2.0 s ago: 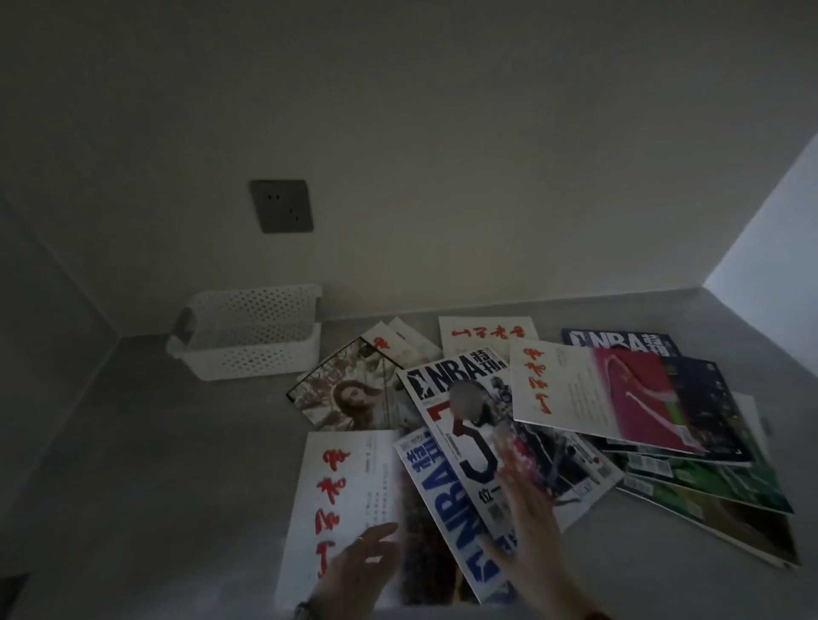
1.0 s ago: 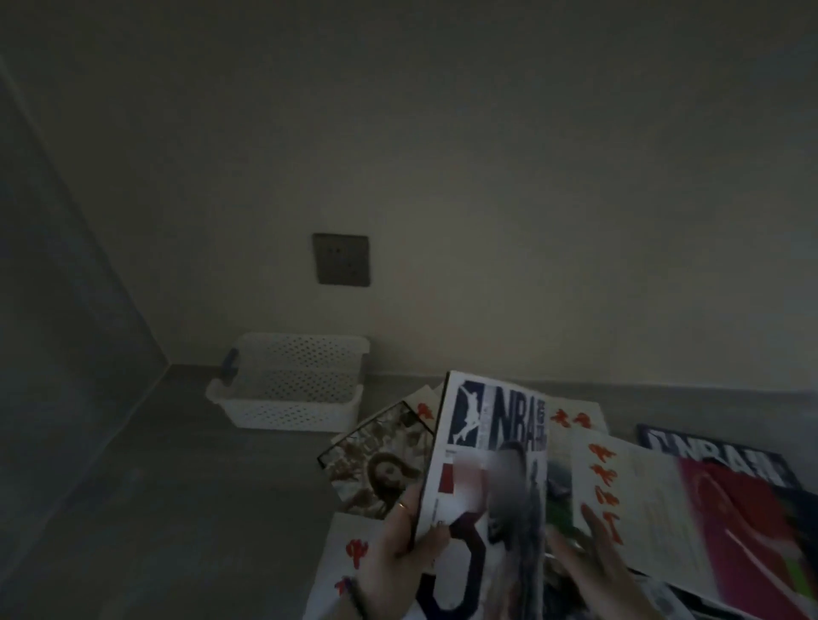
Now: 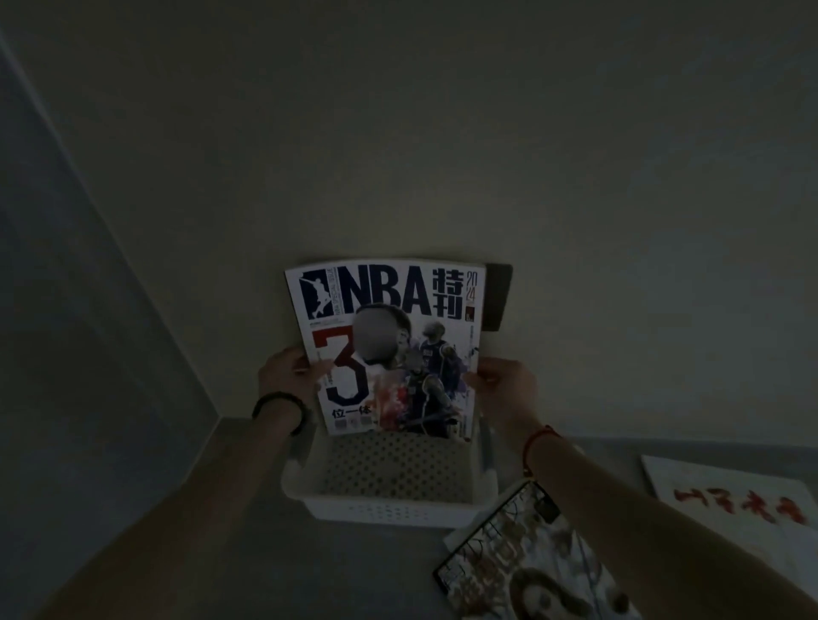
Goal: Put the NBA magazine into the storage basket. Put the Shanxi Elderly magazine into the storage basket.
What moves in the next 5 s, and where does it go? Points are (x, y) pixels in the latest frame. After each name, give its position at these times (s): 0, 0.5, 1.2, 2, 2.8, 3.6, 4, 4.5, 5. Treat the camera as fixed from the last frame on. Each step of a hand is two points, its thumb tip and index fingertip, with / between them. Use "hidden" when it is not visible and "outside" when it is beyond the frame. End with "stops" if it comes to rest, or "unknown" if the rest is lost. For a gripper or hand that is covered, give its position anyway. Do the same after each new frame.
white NBA magazine with large 3: (390, 352) (402, 365) (445, 434) (445, 434) (445, 434) (445, 434) hidden hidden hidden
white NBA magazine with blue title: hidden hidden hidden hidden hidden (409, 346) (401, 366) (410, 373) (533, 550)
left hand: (329, 361)/(319, 356) (333, 366)/(314, 364) outside outside outside (324, 336)/(313, 334) (336, 367)/(324, 369) (333, 378)/(316, 377) outside
right hand: (466, 374)/(475, 394) (488, 382)/(487, 375) outside outside outside (475, 337)/(492, 366) (464, 370)/(463, 373) (487, 385)/(495, 373) outside

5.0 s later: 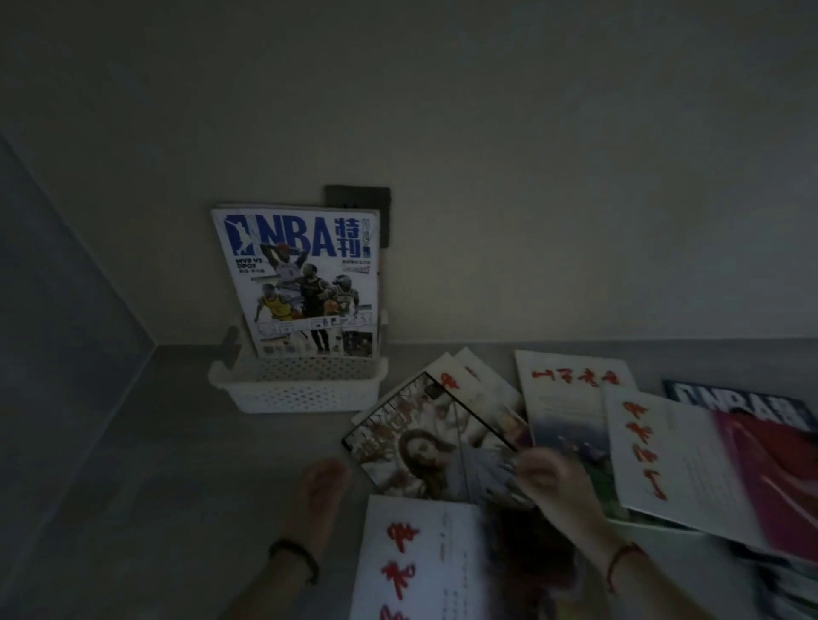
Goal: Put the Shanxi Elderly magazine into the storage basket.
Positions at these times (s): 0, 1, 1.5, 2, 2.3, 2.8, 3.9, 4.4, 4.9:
Shanxi Elderly magazine with brown landscape: (467, 562) (444, 469) (297, 236) (310, 291) stops
Shanxi Elderly magazine with green landscape: (575, 422) (575, 422) (575, 422) (575, 422) (575, 422) (575, 422) (573, 428) (533, 353) (493, 412)
left hand: (338, 481)/(336, 470) (343, 371)/(321, 329) (217, 251)/(217, 270) (253, 298)/(236, 299) (255, 293)/(237, 294) (322, 345)/(315, 343) (567, 444)/(550, 422) (471, 405)/(484, 375) (441, 443)/(426, 424)
right hand: (512, 482)/(512, 467) (504, 409)/(506, 409) (375, 264)/(374, 270) (367, 303)/(363, 302) (370, 297)/(371, 294) (463, 382)/(459, 370) (642, 518)/(633, 475) (612, 383)/(612, 367) (554, 417)/(552, 426)

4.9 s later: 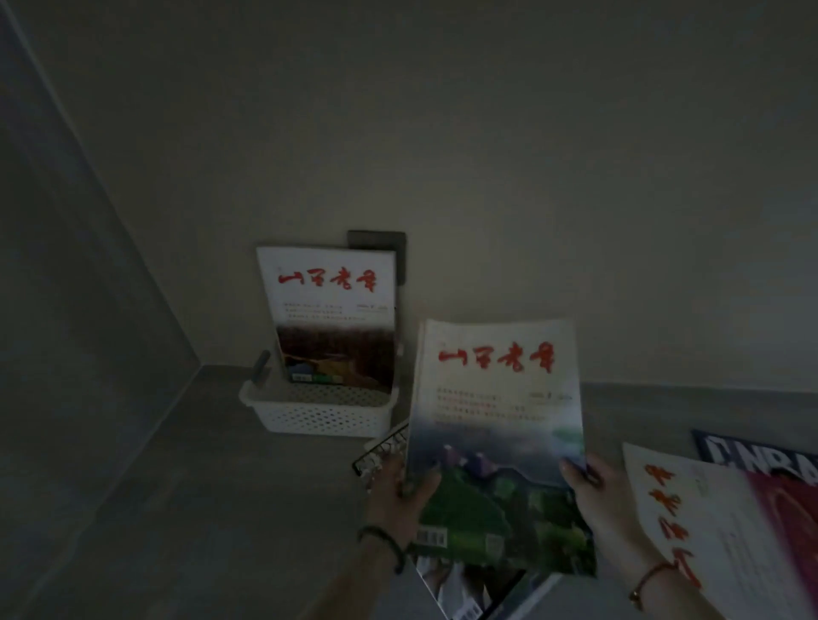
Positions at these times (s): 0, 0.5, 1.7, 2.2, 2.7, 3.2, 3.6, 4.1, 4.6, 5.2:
Shanxi Elderly magazine with green landscape: (498, 447) (542, 515) (326, 305) (334, 324) (331, 323) (331, 323) (331, 323) (331, 323) (331, 323) hidden
Shanxi Elderly magazine with green landscape: hidden hidden (520, 444) (520, 444) (520, 444) (541, 536) (534, 481) (349, 294) (326, 320) (340, 326)
left hand: (439, 471)/(427, 453) (502, 508)/(479, 471) (275, 314)/(268, 320) (273, 325)/(267, 333) (410, 450)/(430, 453) (487, 498)/(489, 497) (461, 499)/(474, 483) (267, 319)/(270, 314) (267, 337)/(264, 332) (291, 340)/(281, 343)
right hand: (555, 456)/(552, 465) (600, 523)/(611, 536) (383, 328)/(379, 338) (385, 342)/(384, 350) (560, 477)/(573, 456) (609, 576)/(618, 582) (601, 532)/(608, 541) (421, 330)/(425, 340) (377, 335)/(373, 346) (412, 342)/(415, 330)

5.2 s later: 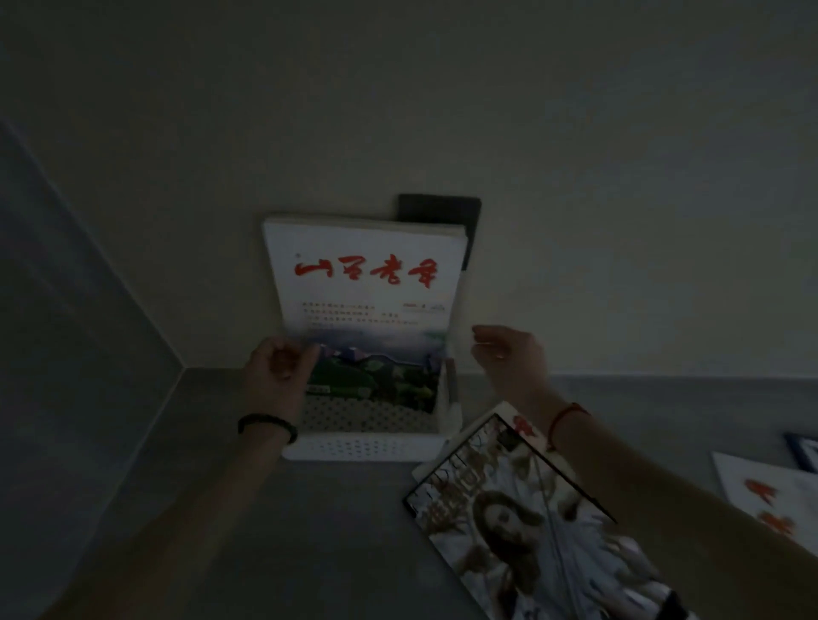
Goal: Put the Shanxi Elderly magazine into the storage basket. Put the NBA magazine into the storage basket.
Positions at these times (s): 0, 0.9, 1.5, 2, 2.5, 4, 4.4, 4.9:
pink and white Shanxi Elderly magazine: (773, 501) (773, 501) (789, 573) (750, 562) (430, 317) (347, 325) stops
navy NBA magazine with Wolves player: (804, 451) (804, 451) (804, 451) (804, 451) (804, 451) (804, 451) (804, 451) outside
left hand: (314, 347)/(304, 354) outside outside outside (353, 309)/(348, 302) (423, 385)/(415, 377) (757, 556)/(737, 531) outside
right hand: (476, 345)/(475, 328) outside outside outside (581, 343)/(582, 338) (619, 466)/(606, 442) outside outside

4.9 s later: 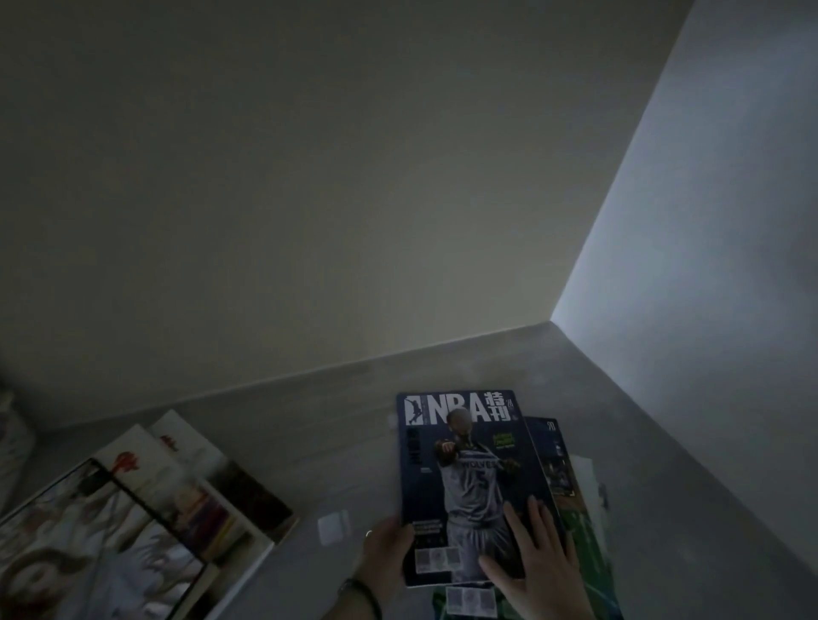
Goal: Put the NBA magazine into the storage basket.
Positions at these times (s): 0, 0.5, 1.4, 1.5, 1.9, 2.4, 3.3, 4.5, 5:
navy NBA magazine with Wolves player: (470, 486) (460, 475) outside outside outside outside outside stops
NBA magazine with green court cover: (560, 505) (560, 505) (560, 505) (560, 505) (560, 505) (560, 505) (560, 505) (432, 475) outside
left hand: (412, 528)/(424, 536) (397, 496)/(385, 462) outside outside outside outside (314, 530)/(320, 510) (343, 496)/(352, 478) outside
right hand: (472, 545)/(501, 488) (485, 514)/(526, 476) outside outside outside outside (473, 548)/(478, 533) (479, 482)/(478, 477) outside

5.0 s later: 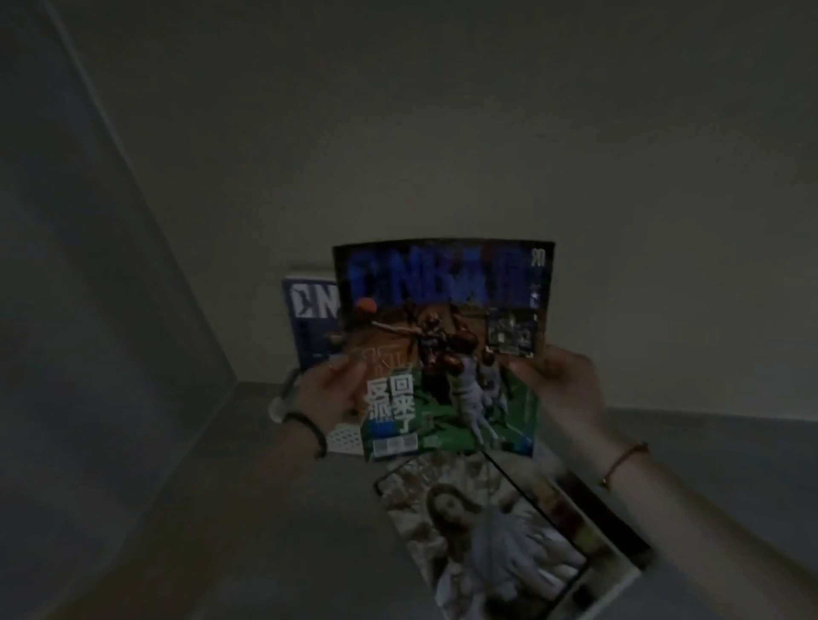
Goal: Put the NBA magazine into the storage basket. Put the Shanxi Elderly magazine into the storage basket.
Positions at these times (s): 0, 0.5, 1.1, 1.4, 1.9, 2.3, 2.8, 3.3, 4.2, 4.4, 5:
NBA magazine with green court cover: (445, 352) (345, 318) (354, 351) (349, 351) (349, 351) (349, 351) (349, 351) (349, 351) (349, 351) hidden hidden
Shanxi Elderly magazine with brown landscape: outside outside outside outside outside outside outside (723, 443) (339, 312) (350, 348) (344, 350)
left hand: (360, 368)/(367, 372) (288, 333)/(284, 325) (302, 353)/(296, 350) (306, 359)/(296, 357) (519, 477)/(514, 466) outside outside (624, 463)/(641, 448) (288, 336)/(282, 329) (300, 353)/(297, 350) (308, 367)/(297, 360)
right hand: (508, 366)/(506, 371) (403, 328)/(408, 340) (401, 356)/(415, 367) (429, 384)/(429, 379) (703, 592)/(696, 577) outside outside outside (404, 332)/(402, 330) (405, 355)/(406, 356) (451, 375)/(454, 372)

